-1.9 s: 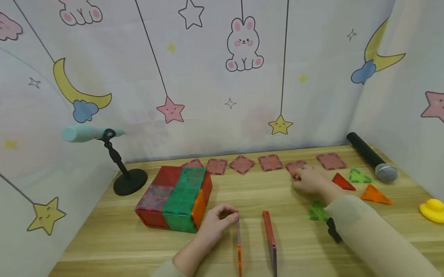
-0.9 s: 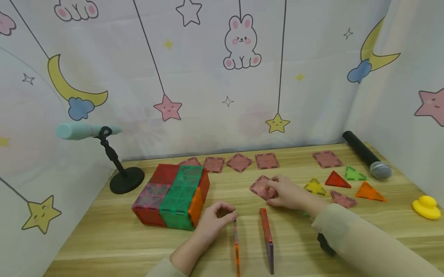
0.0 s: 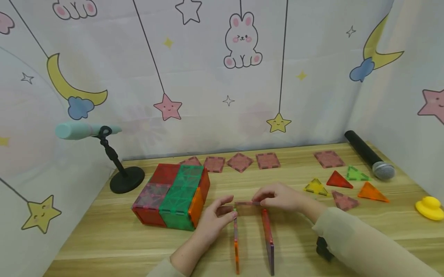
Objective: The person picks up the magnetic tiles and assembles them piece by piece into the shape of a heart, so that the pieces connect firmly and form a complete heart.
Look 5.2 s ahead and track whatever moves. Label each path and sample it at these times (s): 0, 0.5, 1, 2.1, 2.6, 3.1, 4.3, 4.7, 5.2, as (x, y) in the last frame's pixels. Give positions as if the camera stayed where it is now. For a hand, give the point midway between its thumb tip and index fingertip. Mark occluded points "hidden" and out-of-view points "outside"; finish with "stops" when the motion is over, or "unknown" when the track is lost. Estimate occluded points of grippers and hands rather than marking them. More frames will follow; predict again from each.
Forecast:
pink square tile: (268, 161) (268, 161) (268, 161) (271, 184) (266, 182) (251, 218) stops
left hand: (231, 202) (234, 206) (234, 206) (233, 205) (234, 206) (233, 204) (239, 214) (238, 214) unknown
right hand: (252, 200) (259, 187) (266, 172) (272, 187) (268, 183) (254, 212) (244, 176) (241, 173) (240, 173)

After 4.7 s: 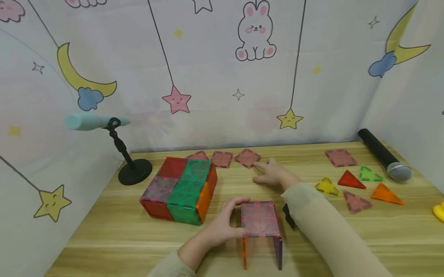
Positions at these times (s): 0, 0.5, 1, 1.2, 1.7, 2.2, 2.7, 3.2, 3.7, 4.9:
pink square tile: (260, 219) (261, 219) (262, 219) (264, 219) (265, 219) (266, 220) (271, 220) stops
pink square tile: (248, 158) (248, 158) (266, 174) (274, 182) (276, 187) (282, 183) (265, 205) (265, 232) (265, 251) (244, 240)
orange, pink and green tile panel: (243, 242) (244, 241) (244, 241) (247, 242) (247, 241) (247, 241) (249, 248) (249, 248) (249, 252) hidden
red and purple tile panel: (278, 245) (279, 245) (279, 246) (281, 246) (281, 246) (281, 246) (284, 254) (284, 254) hidden (269, 245)
right hand: (249, 170) (248, 170) (268, 184) (275, 187) (275, 190) (281, 181) (267, 203) (265, 211) (269, 231) (274, 215)

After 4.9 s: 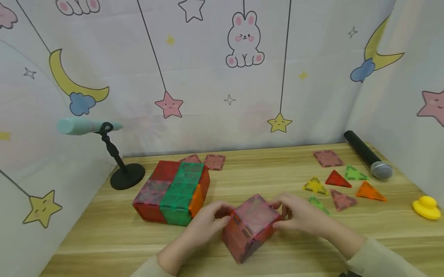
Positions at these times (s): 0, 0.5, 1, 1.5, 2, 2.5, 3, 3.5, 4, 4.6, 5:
pink square tile: (256, 214) (257, 215) (257, 215) (257, 215) (259, 220) (261, 223) (261, 224) (259, 223) (256, 218) (258, 212) (251, 210)
pink square tile: (236, 239) (231, 228) (228, 223) (228, 221) (229, 221) (231, 229) (231, 227) (228, 222) (225, 221) (230, 224) (222, 222)
orange, pink and green tile panel: hidden hidden hidden hidden (235, 204) (243, 204) (248, 203) (248, 203) (243, 200) (240, 197) (234, 195)
left hand: (229, 212) (235, 219) (233, 217) (233, 218) (233, 212) (232, 203) (232, 205) (232, 209) (226, 204) (220, 202) (195, 194)
right hand: (264, 214) (266, 211) (267, 212) (265, 210) (264, 206) (263, 203) (264, 199) (261, 199) (260, 192) (244, 199) (238, 196)

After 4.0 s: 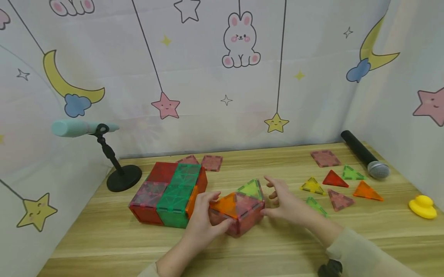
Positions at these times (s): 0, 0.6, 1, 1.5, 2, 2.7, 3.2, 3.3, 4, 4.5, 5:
pink square tile: (250, 220) (250, 213) (243, 210) (236, 199) (223, 192) hidden hidden hidden hidden hidden hidden
pink square tile: (222, 222) (227, 225) (219, 223) (217, 220) (208, 217) (209, 208) stops
orange, pink and green tile panel: (240, 201) (236, 198) (230, 196) (221, 192) (208, 189) (207, 184) stops
yellow triangle tile: (312, 186) (312, 186) (312, 186) (312, 186) (312, 186) (312, 186) (308, 185) (307, 185) (272, 193) (256, 206) (259, 211)
green triangle tile: (315, 205) (315, 205) (315, 205) (315, 205) (315, 205) (315, 205) (313, 206) (313, 207) (274, 209) (257, 222) (254, 223)
left hand: (223, 205) (217, 203) (192, 195) (182, 194) (187, 196) (197, 202) (228, 212) (232, 214) (235, 217) (252, 216) (249, 216)
right hand: (257, 193) (241, 200) (235, 197) (228, 193) (216, 188) (237, 186) unknown

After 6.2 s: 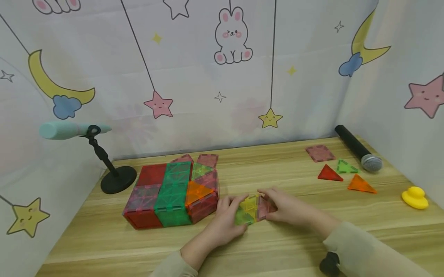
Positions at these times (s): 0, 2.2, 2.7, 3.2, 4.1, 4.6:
green triangle tile: (243, 217) (252, 234) stops
pink triangle tile: (264, 208) (250, 197) stops
red triangle tile: (329, 174) (324, 173) (314, 175) (300, 185) (279, 202) (279, 203)
orange triangle tile: (361, 185) (327, 186) (319, 187) (304, 200) (296, 215) (292, 218)
green triangle tile: (345, 168) (345, 168) (341, 166) (313, 182) (281, 190) (279, 192)
left hand: (244, 208) (251, 218) stops
right hand: (257, 202) (320, 177) (324, 171) (304, 183) (273, 192) (273, 195)

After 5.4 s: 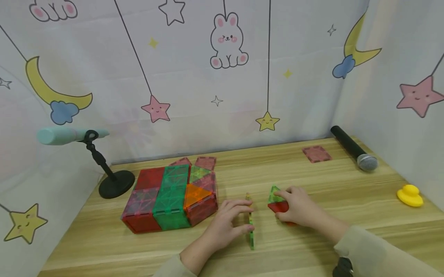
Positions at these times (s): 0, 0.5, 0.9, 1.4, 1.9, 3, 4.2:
pink square tile: (316, 154) (316, 154) (316, 154) (316, 154) (316, 154) (313, 155) (271, 172)
right hand: (270, 203) (269, 196) (272, 190) (272, 192) (275, 188) (302, 165) (270, 174)

